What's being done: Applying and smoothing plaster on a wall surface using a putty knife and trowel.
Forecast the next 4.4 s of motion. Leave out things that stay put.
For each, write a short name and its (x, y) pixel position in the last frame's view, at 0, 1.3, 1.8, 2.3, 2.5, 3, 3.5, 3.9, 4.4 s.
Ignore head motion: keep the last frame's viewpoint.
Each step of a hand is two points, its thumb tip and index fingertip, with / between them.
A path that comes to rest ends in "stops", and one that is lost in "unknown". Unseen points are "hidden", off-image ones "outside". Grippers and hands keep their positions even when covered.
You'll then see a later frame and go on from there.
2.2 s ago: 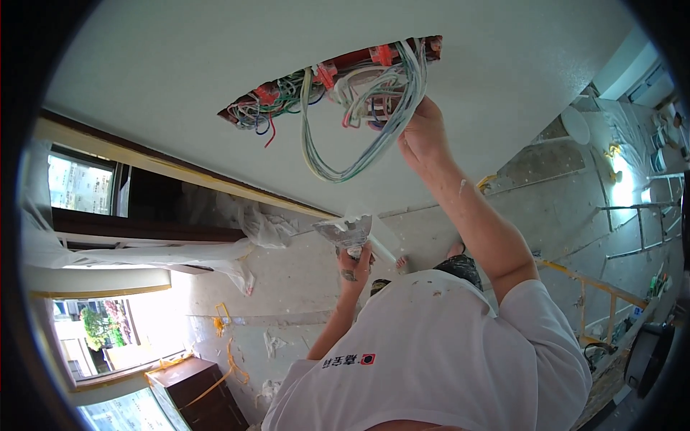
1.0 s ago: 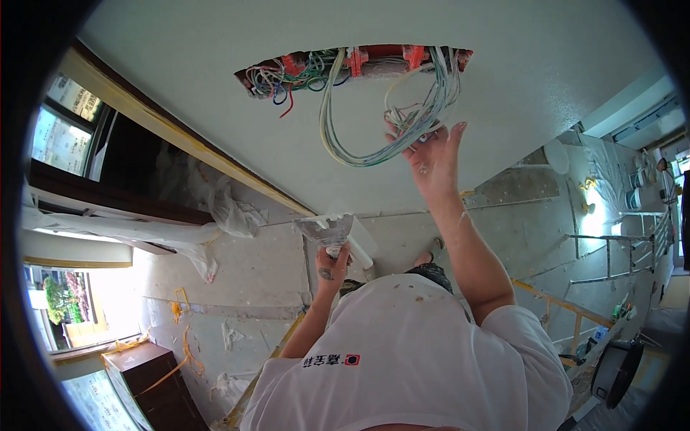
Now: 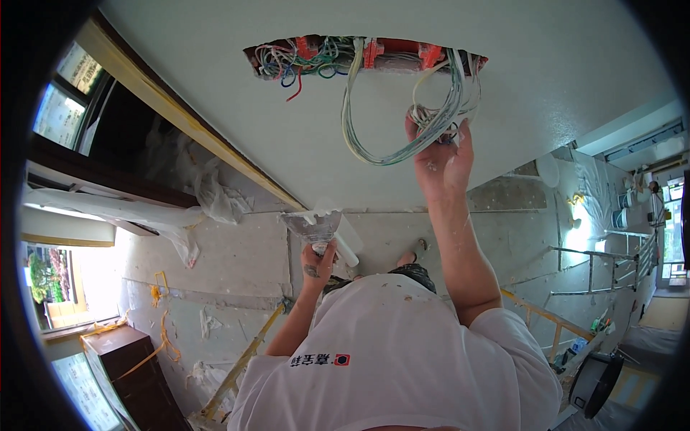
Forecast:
metal putty knife: (315, 228) (311, 226) (312, 226) (319, 228) (330, 222) (302, 228) (294, 219) (306, 215) (349, 210)
white plastic trowel: (347, 240) (346, 238) (346, 238) (351, 243) (355, 248) (455, 171) (472, 135) (513, 131) (548, 148)
left hand: (333, 242)/(332, 248) (330, 240)/(330, 246) (331, 240)/(330, 245) (338, 241)/(336, 249) (349, 236)/(346, 246) (324, 242)/(325, 253) (308, 241)/(304, 246) (315, 238)/(307, 247) (359, 231)/(348, 238)
right hand: (464, 121)/(438, 108) (455, 124)/(433, 112) (467, 132)/(423, 117) (384, 221)/(385, 210) (359, 248)/(361, 226) (449, 182)/(454, 181) (468, 137)/(475, 142) (511, 134)/(511, 140) (547, 146)/(546, 152)

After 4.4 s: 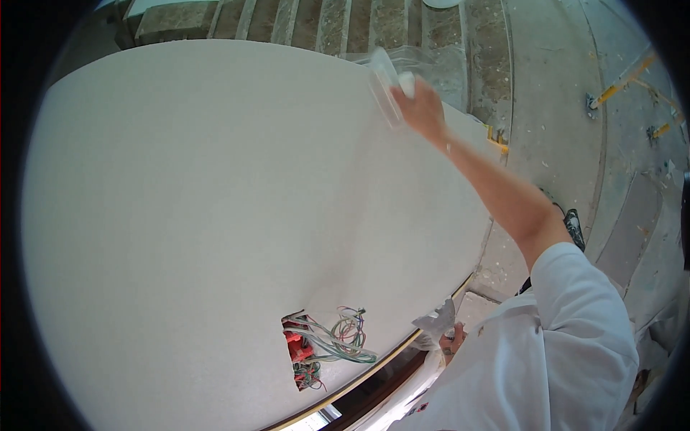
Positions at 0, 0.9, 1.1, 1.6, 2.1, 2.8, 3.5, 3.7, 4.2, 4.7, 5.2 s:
metal putty knife: (440, 322) (443, 255) (435, 229) (462, 223) (459, 221) (445, 177) (434, 126) (433, 122) (436, 119) (452, 145) (453, 147)
white plastic trowel: (390, 87) (429, 88) (485, 171) (489, 185) (503, 166) (474, 57) (391, 11) (392, 30) (402, 51) (378, 52) (354, 38)
left hand: (460, 321)/(462, 330) (465, 271)/(463, 274) (453, 250)/(442, 250) (442, 251)/(434, 241) (452, 256)/(465, 261) (451, 211)/(465, 217) (451, 153)/(464, 156) (451, 152)/(459, 155) (455, 149)/(459, 152) (471, 172)/(481, 175) (474, 174)/(481, 176)
right hand: (387, 94)/(400, 88) (444, 99)/(453, 103) (481, 147)/(474, 161) (471, 182)/(461, 192) (489, 149)/(488, 147) (482, 32)/(485, 61) outside/(426, 22) (419, 26)/(434, 34) (444, 59)/(435, 54) (408, 79)/(384, 67) (389, 62)/(355, 56)

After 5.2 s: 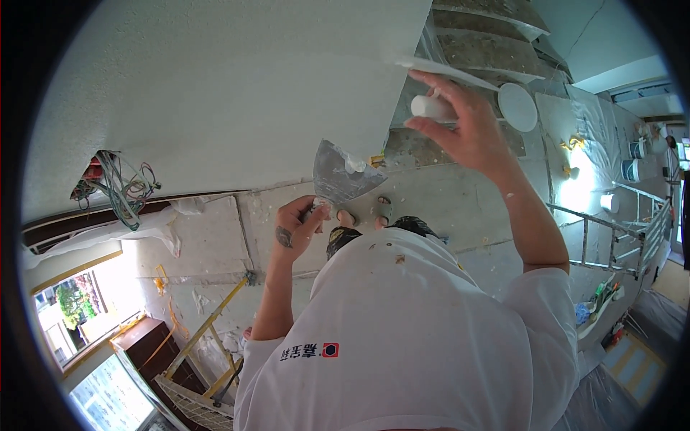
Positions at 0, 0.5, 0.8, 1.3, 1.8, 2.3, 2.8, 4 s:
metal putty knife: (341, 176) (361, 179) (432, 195) (346, 198) (325, 200) (288, 212) (289, 218) (228, 235)
white plastic trowel: (442, 81) (509, 71) (463, 138) (404, 77) (338, 78) (317, 85) (351, 48) hidden
left hand: (324, 208)/(326, 212) (338, 206)/(345, 215) (396, 213)/(399, 226) (324, 217)/(339, 229) (308, 222)/(326, 230) (292, 243)/(315, 239) (281, 246)/(307, 241) (223, 258)/(231, 255)
right hand: (411, 124)/(417, 79) (539, 124)/(498, 104) (519, 121)/(482, 164) (385, 121)/(405, 107) (327, 114)/(344, 100) (301, 133)/(317, 96) (312, 97)/(324, 59) unknown

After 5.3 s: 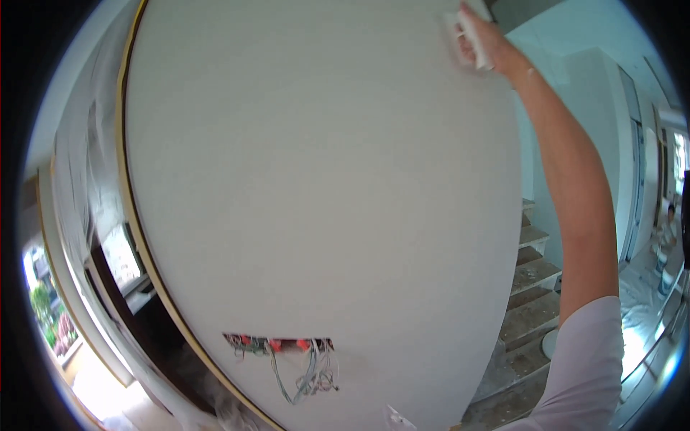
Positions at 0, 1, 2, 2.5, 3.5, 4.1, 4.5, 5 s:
metal putty knife: (400, 420) outside outside (236, 425) (220, 388) stops
white plastic trowel: (464, 39) (411, 343) (410, 378) (372, 393) (235, 363) (226, 362) (267, 378) (257, 375)
left hand: (366, 427)/(371, 426) outside outside outside (234, 396)/(239, 391) stops
right hand: (466, 7)/(454, 32) (406, 358)/(410, 348) (412, 385)/(415, 379) (373, 402)/(379, 392) (224, 362)/(233, 356) (216, 363)/(226, 356) (262, 380)/(269, 375) (252, 378)/(265, 372)

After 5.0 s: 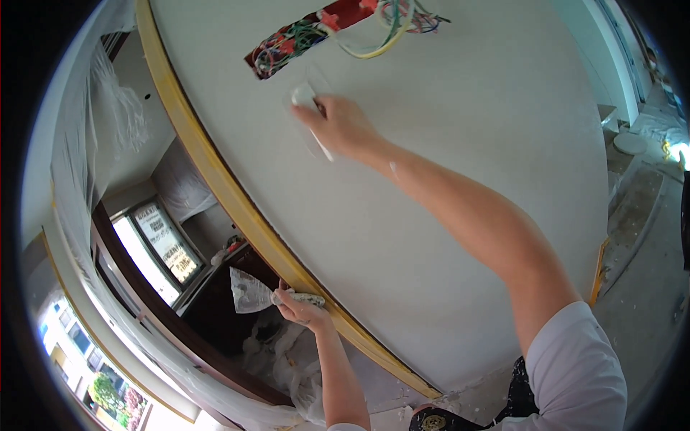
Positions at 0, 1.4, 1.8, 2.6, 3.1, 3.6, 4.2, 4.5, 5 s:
metal putty knife: (251, 293) (245, 295) (246, 295) (239, 296) (241, 298) (242, 295) (231, 301) (243, 296) (241, 299)
white plastic trowel: (310, 112) (463, 25) (515, 91) (547, 112) (561, 62) (584, 64) (572, 111) (569, 85) (541, 157)
left hand: (278, 291)/(284, 277) (268, 294)/(278, 284) (266, 292)/(275, 282) (256, 292)/(266, 283) (256, 296)/(265, 285) (258, 293)/(267, 284) (251, 294)/(256, 288) stops
right hand: (301, 104)/(326, 114) (460, 10)/(469, 24) (523, 98)/(532, 102) (552, 116)/(557, 116) (564, 71)/(571, 73) (578, 72)/(584, 75) (583, 112)/(591, 116) (575, 102)/(583, 105) (553, 175)/(558, 176)

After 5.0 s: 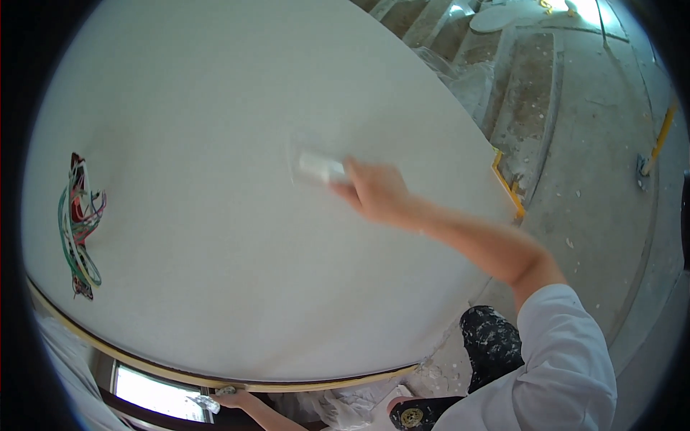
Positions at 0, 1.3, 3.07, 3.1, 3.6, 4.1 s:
metal putty knife: (206, 403) (215, 390) (231, 393) (231, 393) hidden hidden
white plastic trowel: (315, 166) (467, 159) (457, 294) (466, 290) (506, 270) (568, 160)
left hand: (208, 394)/(209, 387) (205, 392)/(208, 383) (230, 394)/(224, 397) unknown
right hand: (341, 178)/(356, 166) (478, 157)/(476, 167) (452, 320)/(454, 304) (462, 314)/(465, 298) (492, 286)/(508, 274) (552, 174)/(572, 173)

